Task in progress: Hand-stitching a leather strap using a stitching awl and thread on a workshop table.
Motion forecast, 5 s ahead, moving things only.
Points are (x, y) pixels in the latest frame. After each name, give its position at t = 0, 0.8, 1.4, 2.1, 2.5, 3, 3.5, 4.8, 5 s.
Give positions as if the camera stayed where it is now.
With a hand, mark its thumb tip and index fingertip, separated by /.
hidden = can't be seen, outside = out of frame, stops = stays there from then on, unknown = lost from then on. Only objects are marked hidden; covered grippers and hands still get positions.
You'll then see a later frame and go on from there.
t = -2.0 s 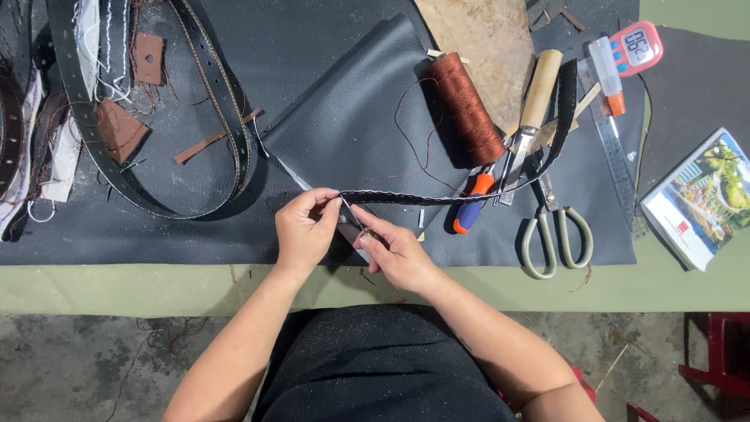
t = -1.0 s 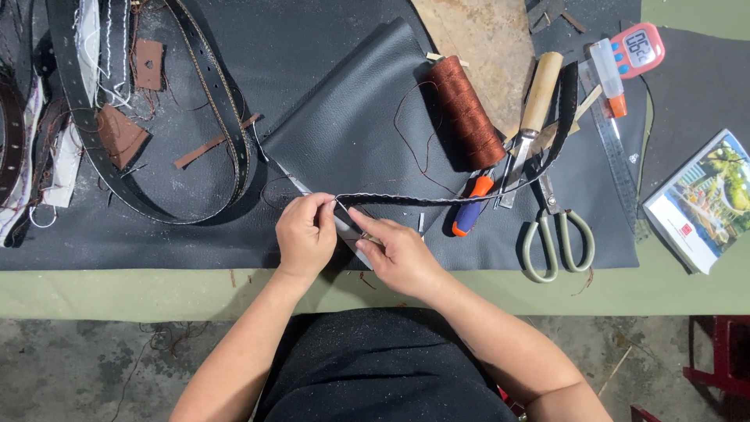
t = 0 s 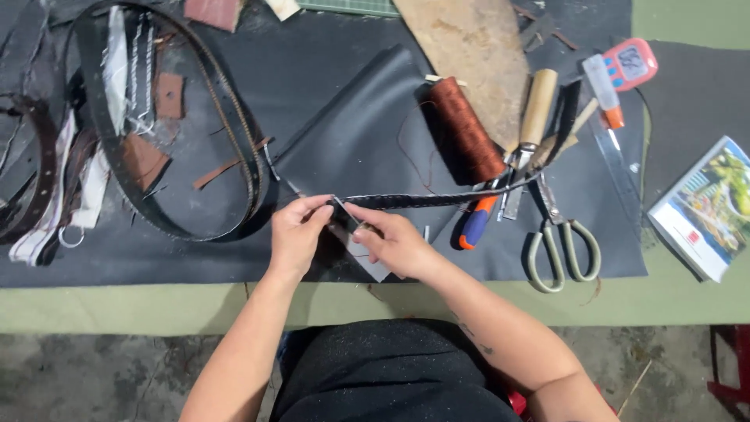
black stitched leather strap: (483, 195) (483, 197) (486, 197) (478, 200) (482, 207) (481, 206) (477, 212) (487, 204) (488, 203)
wooden-handled stitching awl: (361, 226) (361, 237) (361, 237) (359, 240) (378, 261) (373, 290) (380, 288) (375, 279) (385, 287)
left hand: (331, 206)/(330, 195) (324, 206)/(330, 198) (325, 207)/(331, 199) (328, 205)/(334, 201) (336, 207)/(339, 203) (334, 231)/(336, 226) (338, 246)/(341, 243) (335, 249)/(336, 238) (334, 248)/(335, 238)
right hand: (361, 231)/(348, 205) (361, 241)/(346, 214) (360, 240)/(347, 214) (360, 242)/(348, 212) (361, 224)/(343, 208) (352, 244)/(355, 250) (379, 310)/(372, 270) (373, 287)/(361, 260) (383, 279)/(363, 258)

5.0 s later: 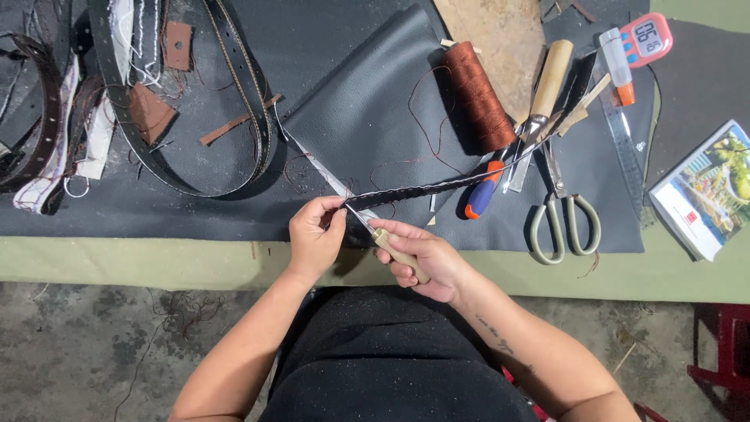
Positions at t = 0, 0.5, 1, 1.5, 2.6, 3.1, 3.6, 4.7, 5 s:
black stitched leather strap: (498, 170) (487, 162) (487, 167) (484, 161) (479, 155) (478, 154) (477, 155) (481, 158) (487, 158)
wooden-handled stitching awl: (393, 249) (376, 239) (373, 241) (379, 236) (367, 227) (364, 226) (371, 239) (376, 240) (379, 243)
left hand: (342, 211)/(343, 201) (337, 207)/(337, 195) (338, 206)/(340, 195) (338, 203)/(335, 197) (325, 205)/(326, 208) (325, 205)/(326, 206) (326, 203)/(326, 207) (336, 210)/(357, 193) (344, 220)/(354, 216)
right hand: (391, 240)/(371, 220) (378, 243)/(365, 221) (381, 242)/(364, 222) (377, 242)/(366, 216) (370, 237)/(352, 217) (367, 237)/(351, 217) (369, 232)/(349, 216) (377, 247)/(365, 222) (381, 250)/(363, 223)

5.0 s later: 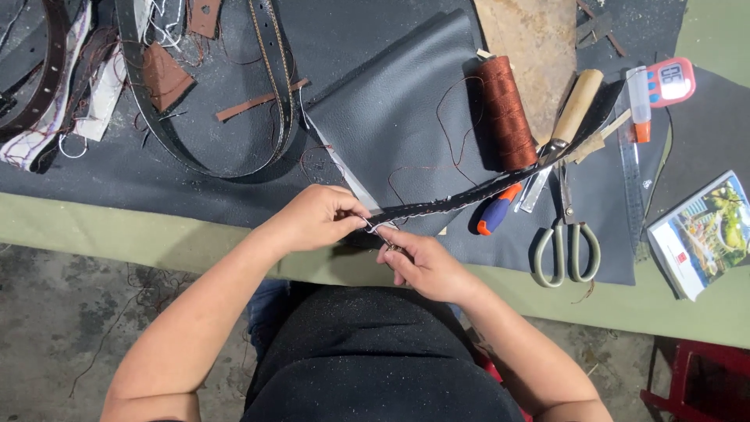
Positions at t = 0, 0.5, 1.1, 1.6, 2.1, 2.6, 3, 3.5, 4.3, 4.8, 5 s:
black stitched leather strap: (516, 178) (515, 178) (505, 182) (508, 182) (507, 183) (510, 184) (513, 184) (508, 185) stops
wooden-handled stitching awl: (390, 247) (393, 242) (394, 247) (396, 251) (399, 251) (396, 249) (416, 278) (403, 260) (409, 261) (408, 258) (402, 250)
left hand: (360, 220)/(369, 217) (356, 210)/(355, 211) (383, 238)/(380, 216) (383, 235)/(380, 211) (378, 226)/(377, 226) (377, 217)/(379, 219) (373, 216)/(374, 218) (366, 216)/(368, 217) (354, 210)/(357, 211) stops
right hand: (392, 255)/(376, 225) (389, 249)/(376, 225) (387, 244)/(382, 236) (386, 252)/(379, 235) (388, 255)/(383, 230) (394, 254)/(383, 224) (403, 264)/(380, 222) (394, 270)/(386, 213) (397, 252)/(388, 203) (402, 248)/(387, 206) (393, 259)/(385, 199)

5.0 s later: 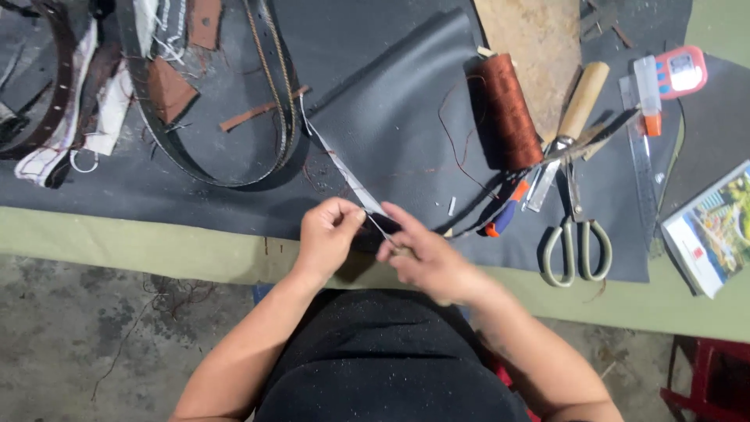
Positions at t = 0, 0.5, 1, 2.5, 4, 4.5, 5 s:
wooden-handled stitching awl: (404, 254) (407, 234) (396, 210) (397, 207) (382, 244) stops
left hand: (361, 213)/(363, 215) (353, 209)/(357, 210) (357, 213)/(354, 193) (364, 210)/(364, 205) (344, 201)/(346, 194) (343, 202)/(347, 197) (342, 208)/(345, 206)
right hand: (396, 263)/(386, 204) (401, 242)/(403, 229) (375, 213)/(373, 207) (377, 211)/(371, 208) (379, 251)/(366, 215) stops

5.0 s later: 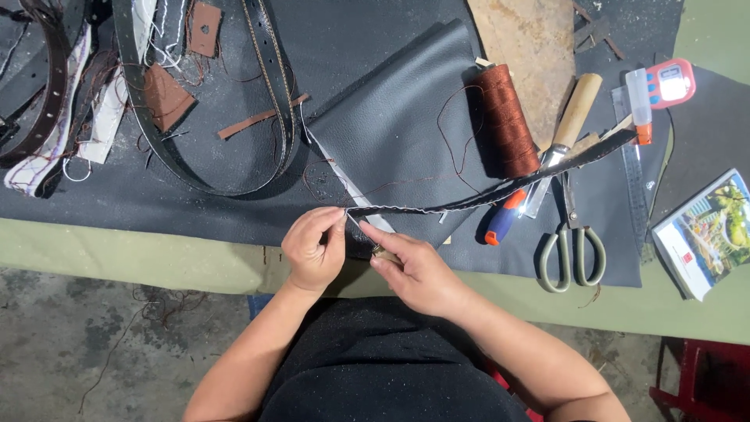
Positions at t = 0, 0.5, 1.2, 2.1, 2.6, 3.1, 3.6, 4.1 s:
left hand: (343, 215)/(346, 213) (344, 218)/(351, 218) (351, 221)/(353, 222) (351, 223)/(352, 219) (345, 224)/(349, 224) (341, 209)/(345, 212) (365, 228)/(356, 213) (353, 222)/(358, 223)

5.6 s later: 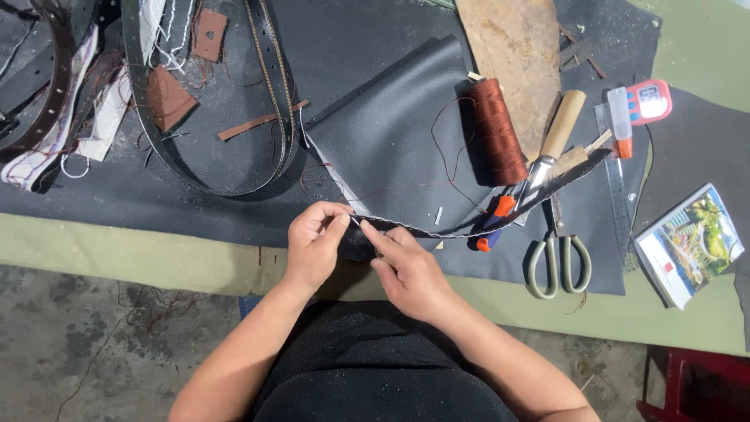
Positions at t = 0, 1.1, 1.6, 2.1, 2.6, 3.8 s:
black stitched leather strap: (492, 225) (474, 195) (488, 194) (488, 195) (467, 194) (481, 195)
wooden-handled stitching awl: (381, 253) (369, 238) (365, 231) (354, 223) (368, 224) (388, 252)
left hand: (344, 216)/(348, 220) (325, 197)/(326, 197) (318, 197)/(320, 196) (324, 200)/(324, 202) (321, 198)/(320, 195) (331, 204)/(333, 205)
right hand: (378, 262)/(366, 223) (338, 252)/(351, 237) (333, 240)/(338, 238) (339, 220)/(347, 222) (335, 236)/(344, 214) (365, 234)/(365, 240)

